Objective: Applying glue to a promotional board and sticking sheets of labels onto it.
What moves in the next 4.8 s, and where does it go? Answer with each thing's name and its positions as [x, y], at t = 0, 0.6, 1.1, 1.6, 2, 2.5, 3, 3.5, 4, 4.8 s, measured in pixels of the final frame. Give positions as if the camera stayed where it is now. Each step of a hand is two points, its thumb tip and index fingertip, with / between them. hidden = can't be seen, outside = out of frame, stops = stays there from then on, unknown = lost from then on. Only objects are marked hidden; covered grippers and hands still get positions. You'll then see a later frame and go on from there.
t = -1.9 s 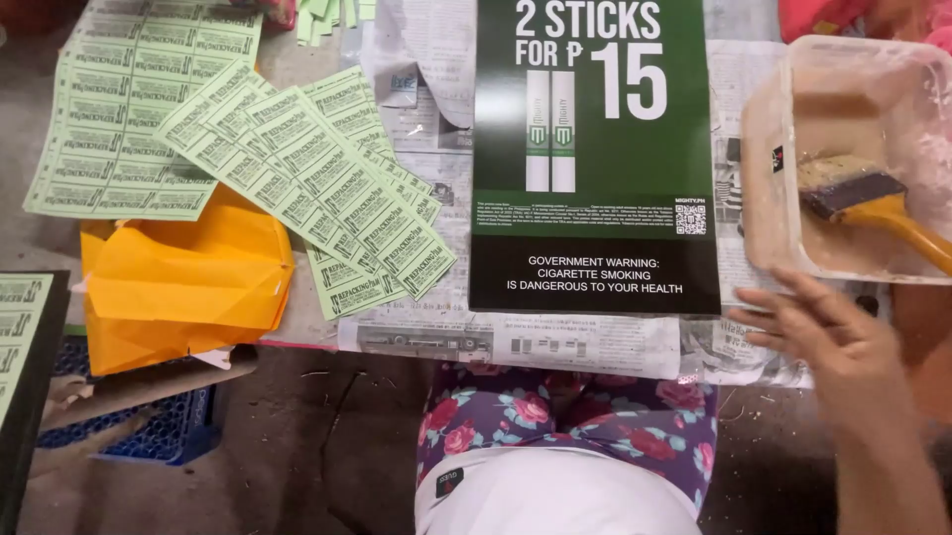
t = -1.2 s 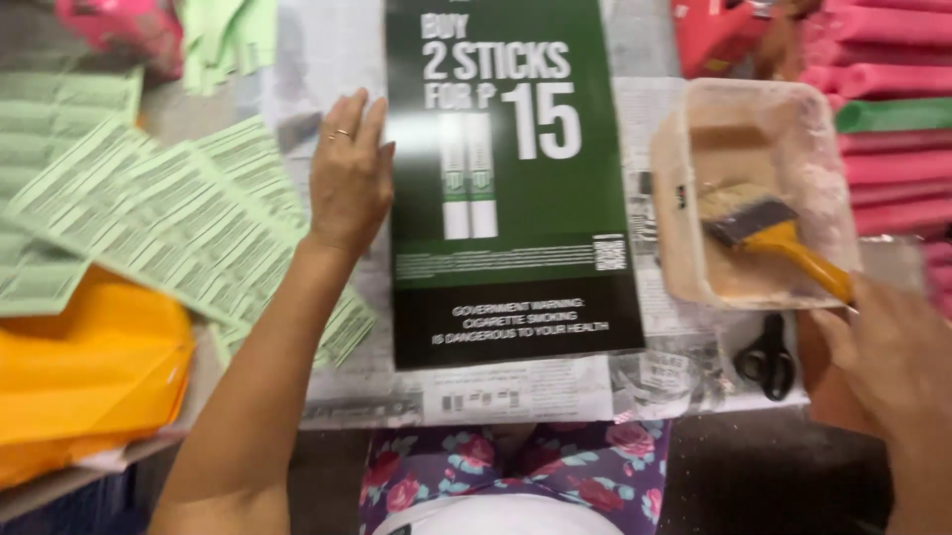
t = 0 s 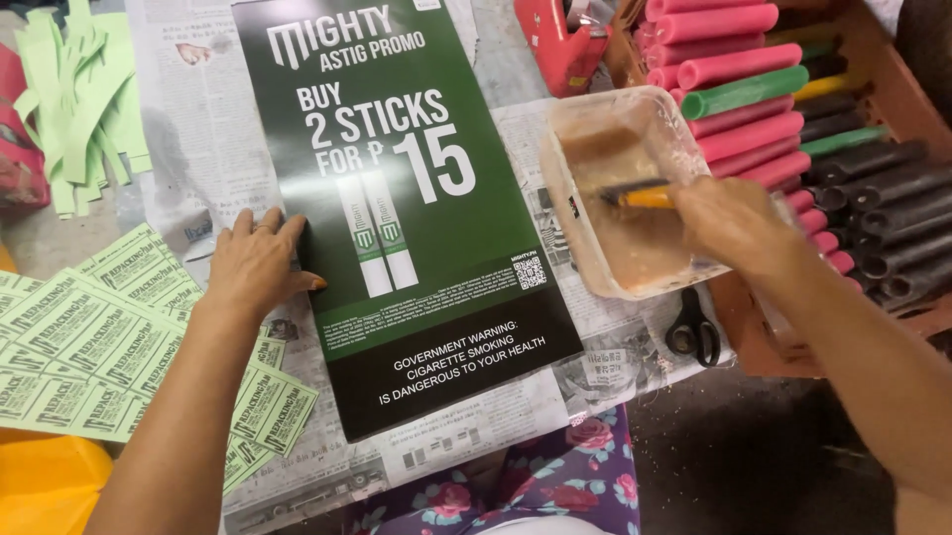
yellow-handled glue brush: [640, 195] [701, 174] [758, 163] [483, 29] [373, 162] [334, 115] [286, 43] [309, 122] [351, 18] [311, 31]
left hand: [318, 282]/[297, 218] [327, 285]/[289, 218] [328, 284]/[288, 212] [327, 289]/[290, 210] [324, 290]/[289, 207] [322, 285]/[285, 205] [319, 288]/[282, 205] [318, 283]/[283, 202] [317, 285]/[284, 206] [327, 294]/[290, 207]
right hand: [697, 226]/[688, 221] [748, 223]/[732, 197] [804, 214]/[791, 179] [558, 75]/[539, 44] [430, 144]/[432, 150] [389, 139]/[375, 118] [316, 78]/[321, 70] [342, 149]/[353, 146] [370, 63]/[375, 60] [330, 74]/[336, 45]

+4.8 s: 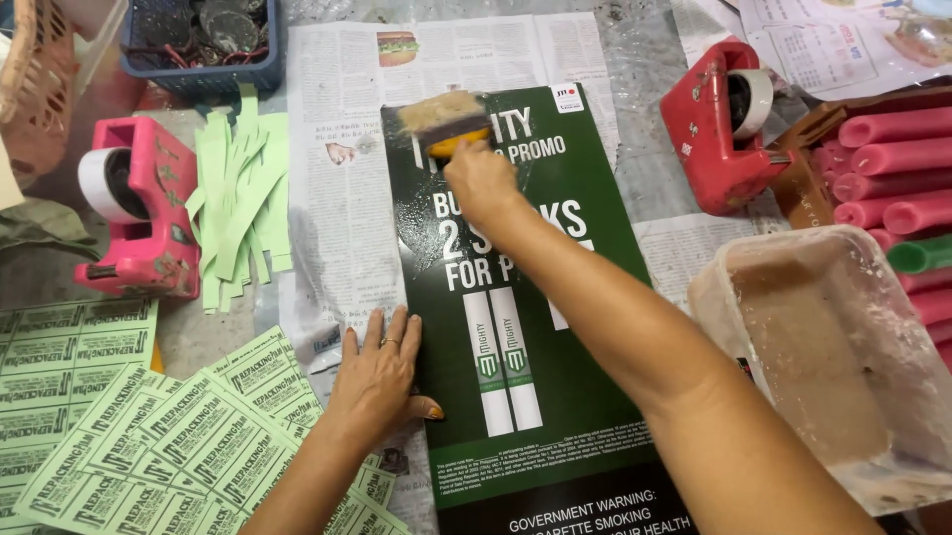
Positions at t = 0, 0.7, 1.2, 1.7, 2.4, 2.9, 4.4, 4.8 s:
yellow-handled glue brush: [454, 132] [617, 266] [534, 148] [607, 437] [466, 334] [645, 455] [534, 513] outside
left hand: [442, 414]/[415, 316] [439, 412]/[415, 317] [435, 413]/[411, 318] [442, 403]/[413, 318] outside/[458, 503] outside outside outside
right hand: [467, 176]/[477, 147] [675, 304]/[650, 280] [559, 186]/[567, 168] [712, 500]/[646, 446] [512, 367]/[499, 339] outside/[700, 493] outside outside

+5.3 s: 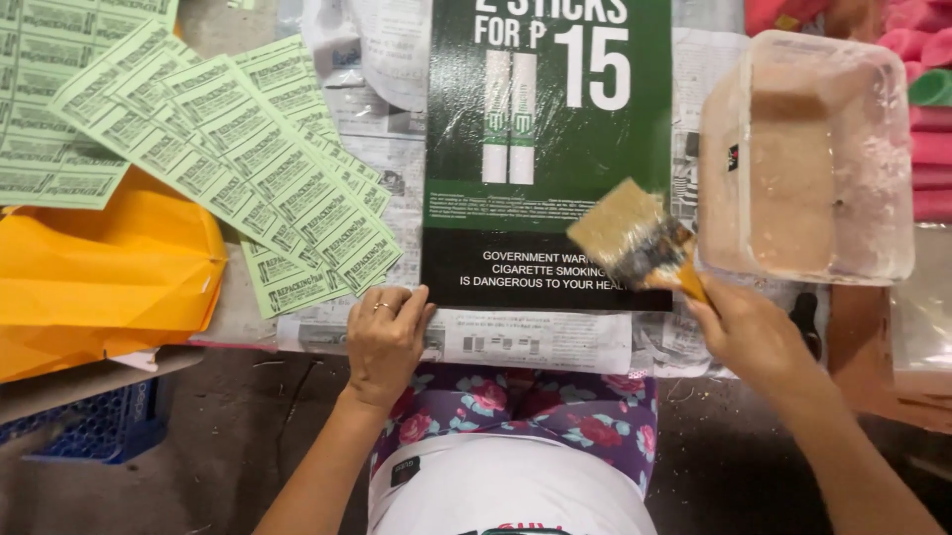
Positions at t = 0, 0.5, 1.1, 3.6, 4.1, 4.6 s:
yellow-handled glue brush: [650, 251] [567, 269] [652, 93] hidden hidden hidden
green label sheet: [52, 82] [52, 82] [52, 82] [13, 50] [1, 32] outside
left hand: [438, 301]/[426, 292] [437, 302]/[429, 291] [438, 303]/[429, 293] [85, 182]/[83, 179] [34, 140]/[6, 163] outside
right hand: [692, 305]/[693, 289] [613, 320]/[610, 292] [651, 147]/[653, 171] unknown

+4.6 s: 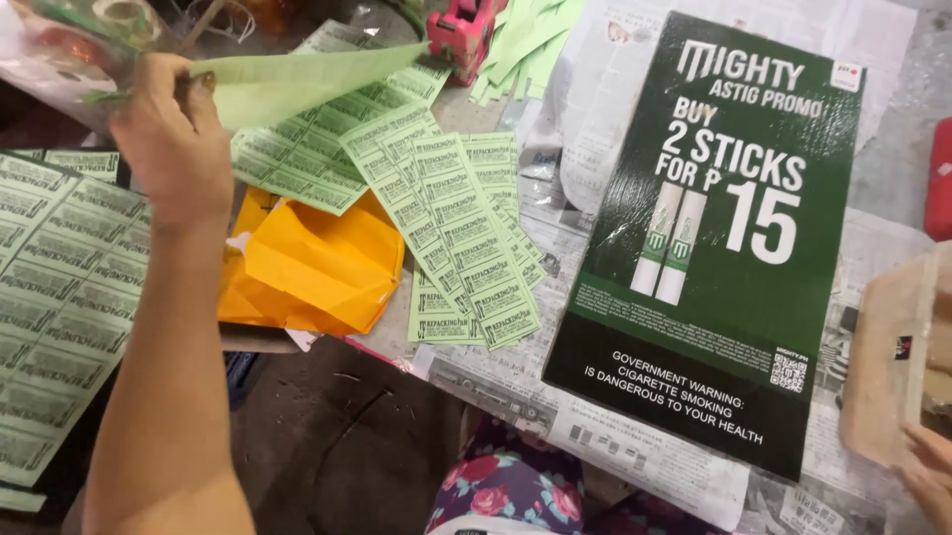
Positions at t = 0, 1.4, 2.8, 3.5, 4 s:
green label sheet: [297, 82] [827, 74] [753, 91] [760, 91] [763, 86]
left hand: [190, 70]/[200, 70] [705, 97]/[714, 98] [729, 99]/[715, 69] [659, 126]/[697, 75] [678, 115]/[701, 70]
right hand: [897, 464]/[908, 420] [906, 144]/[922, 110] [757, 83]/[788, 63] stops

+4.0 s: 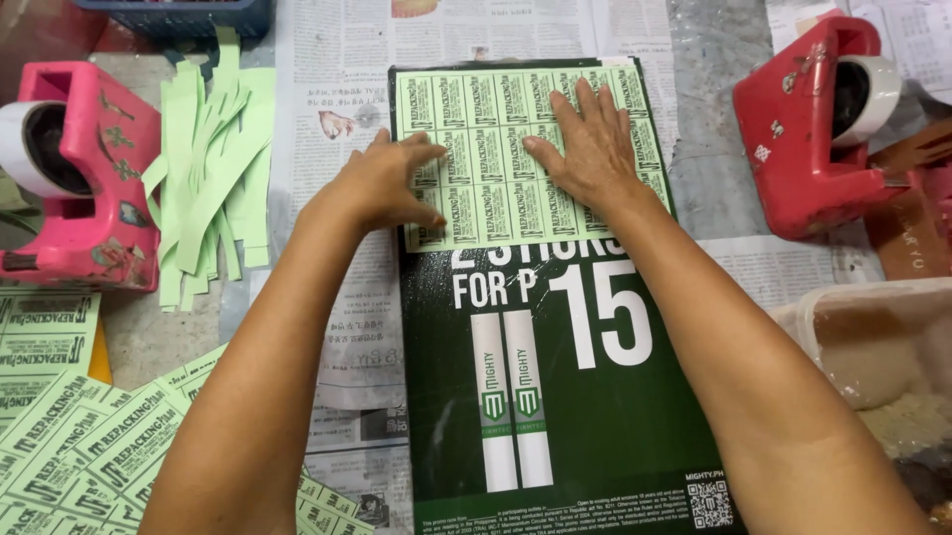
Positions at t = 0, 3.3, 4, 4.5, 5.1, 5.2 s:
green label sheet: [527, 153] [540, 136] stops
green label sheet: [37, 357] outside outside [47, 415] [175, 371] [252, 409]
green label sheet: hidden outside outside outside [23, 505] [23, 505]
left hand: [443, 231]/[448, 151] outside outside [59, 525]/[43, 482] outside outside

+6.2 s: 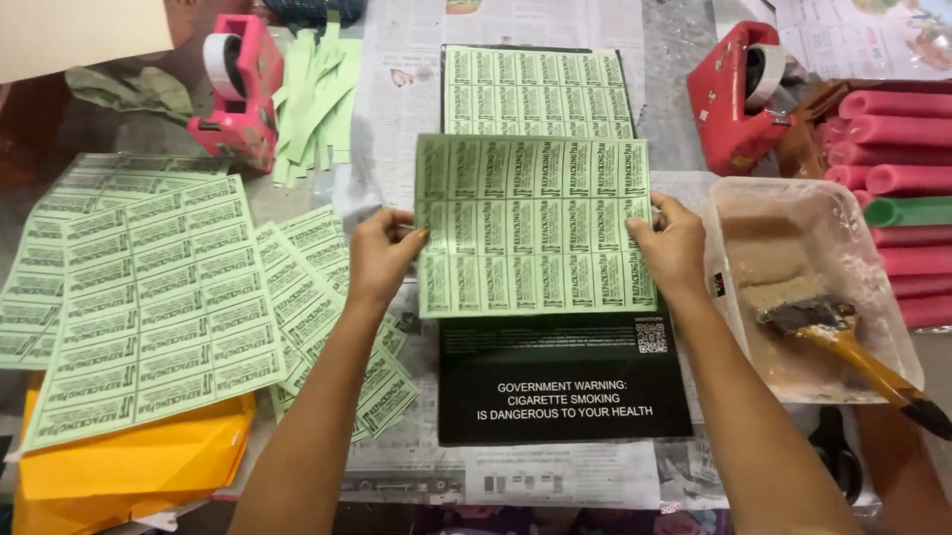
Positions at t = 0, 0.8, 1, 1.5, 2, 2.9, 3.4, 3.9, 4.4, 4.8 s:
green label sheet: [535, 226] [544, 229] [547, 232] stops
left hand: [424, 237]/[417, 228] [458, 226]/[440, 204] [476, 229]/[473, 215] [490, 234]/[487, 211] [516, 238]/[492, 199] [515, 241]/[493, 198] [502, 217]/[471, 181] [501, 217]/[471, 180] [497, 223]/[471, 180] [463, 294]/[461, 245]
right hand: [630, 224]/[643, 197] [630, 221]/[645, 183] [567, 189]/[575, 162] [521, 192]/[538, 167] [555, 214]/[573, 187] [519, 171]/[534, 156] [575, 201]/[589, 180] [575, 203]/[588, 180] [574, 206]/[589, 179] [492, 279]/[517, 230]

